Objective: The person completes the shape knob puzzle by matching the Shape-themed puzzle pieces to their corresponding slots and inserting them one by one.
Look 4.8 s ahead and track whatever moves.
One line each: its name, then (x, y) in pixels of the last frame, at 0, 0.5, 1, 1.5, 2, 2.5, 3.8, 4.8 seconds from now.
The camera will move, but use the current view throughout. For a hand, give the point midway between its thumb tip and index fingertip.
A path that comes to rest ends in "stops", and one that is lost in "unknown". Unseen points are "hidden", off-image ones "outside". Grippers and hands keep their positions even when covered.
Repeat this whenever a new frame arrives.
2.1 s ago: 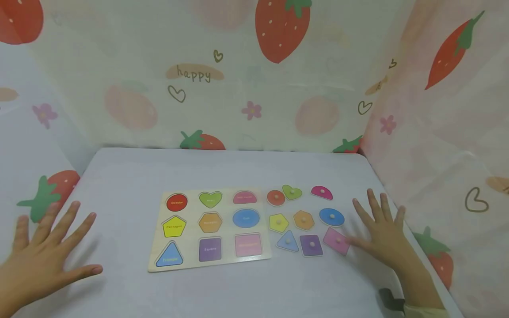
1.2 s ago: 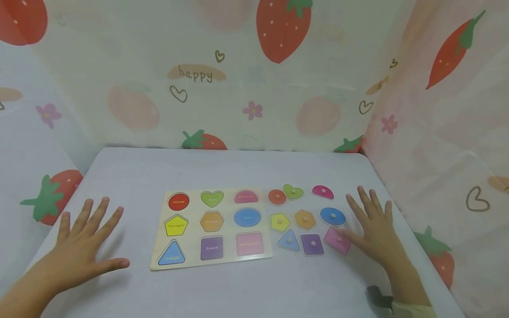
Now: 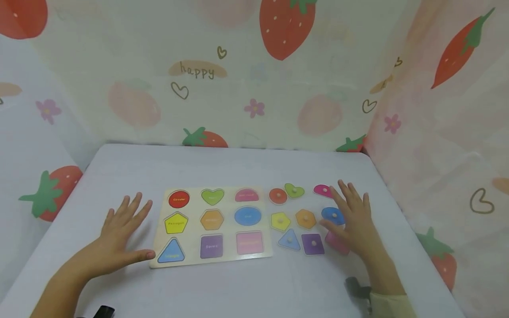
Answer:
left hand: (158, 224) (163, 227) (163, 229) (162, 230) (163, 233) (165, 237) stops
right hand: (317, 202) (312, 200) (305, 191) (293, 176) (280, 172) (275, 176) (272, 191) (273, 191)

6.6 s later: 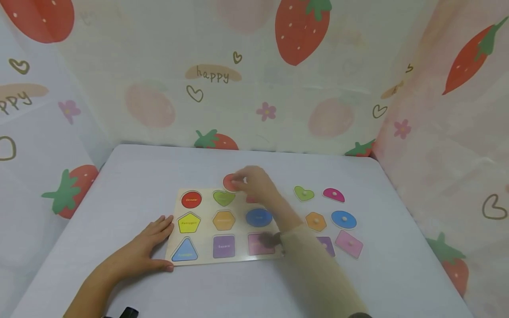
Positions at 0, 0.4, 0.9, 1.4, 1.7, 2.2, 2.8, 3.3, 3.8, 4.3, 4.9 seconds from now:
red circle puzzle piece: (233, 182) (221, 185) (204, 191) (191, 197) stops
right hand: (231, 181) (220, 182) (205, 188) (192, 192) (191, 194) (192, 195) (193, 193) (206, 195) (225, 200) (244, 189) (293, 170)

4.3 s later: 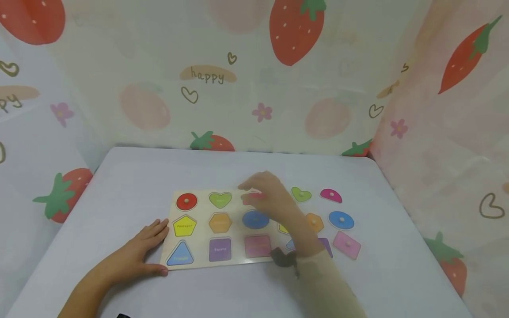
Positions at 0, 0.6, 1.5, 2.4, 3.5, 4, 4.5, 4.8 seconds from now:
green heart puzzle piece: (301, 195) (301, 195) (300, 194) (298, 188) (260, 188) (235, 188) (223, 195) (221, 197)
right hand: (240, 190) (289, 171) (294, 191) (292, 184) (258, 185) (236, 185) (224, 190) (222, 193)

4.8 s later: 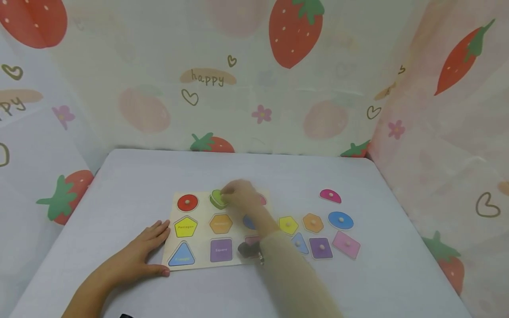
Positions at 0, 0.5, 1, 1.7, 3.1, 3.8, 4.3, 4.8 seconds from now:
right hand: (222, 194) (220, 196) (219, 197) (220, 196) (246, 199) (274, 183) (298, 175) (318, 175)

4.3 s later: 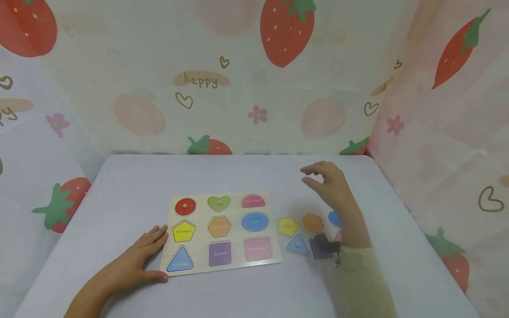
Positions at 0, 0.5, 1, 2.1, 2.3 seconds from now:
right hand: (296, 175) (316, 174) (322, 182) (320, 187) unknown

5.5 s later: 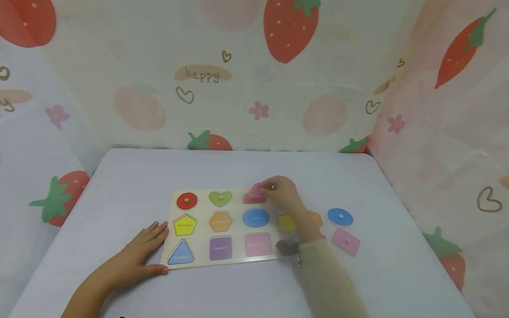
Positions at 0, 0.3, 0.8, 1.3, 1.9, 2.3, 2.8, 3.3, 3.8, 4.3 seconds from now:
magenta semicircle puzzle piece: (260, 189) (257, 190) (254, 194) stops
right hand: (257, 186) (254, 188) (251, 192) (249, 193) (249, 194) (250, 193) (256, 195) (277, 204) (282, 210) (282, 214)

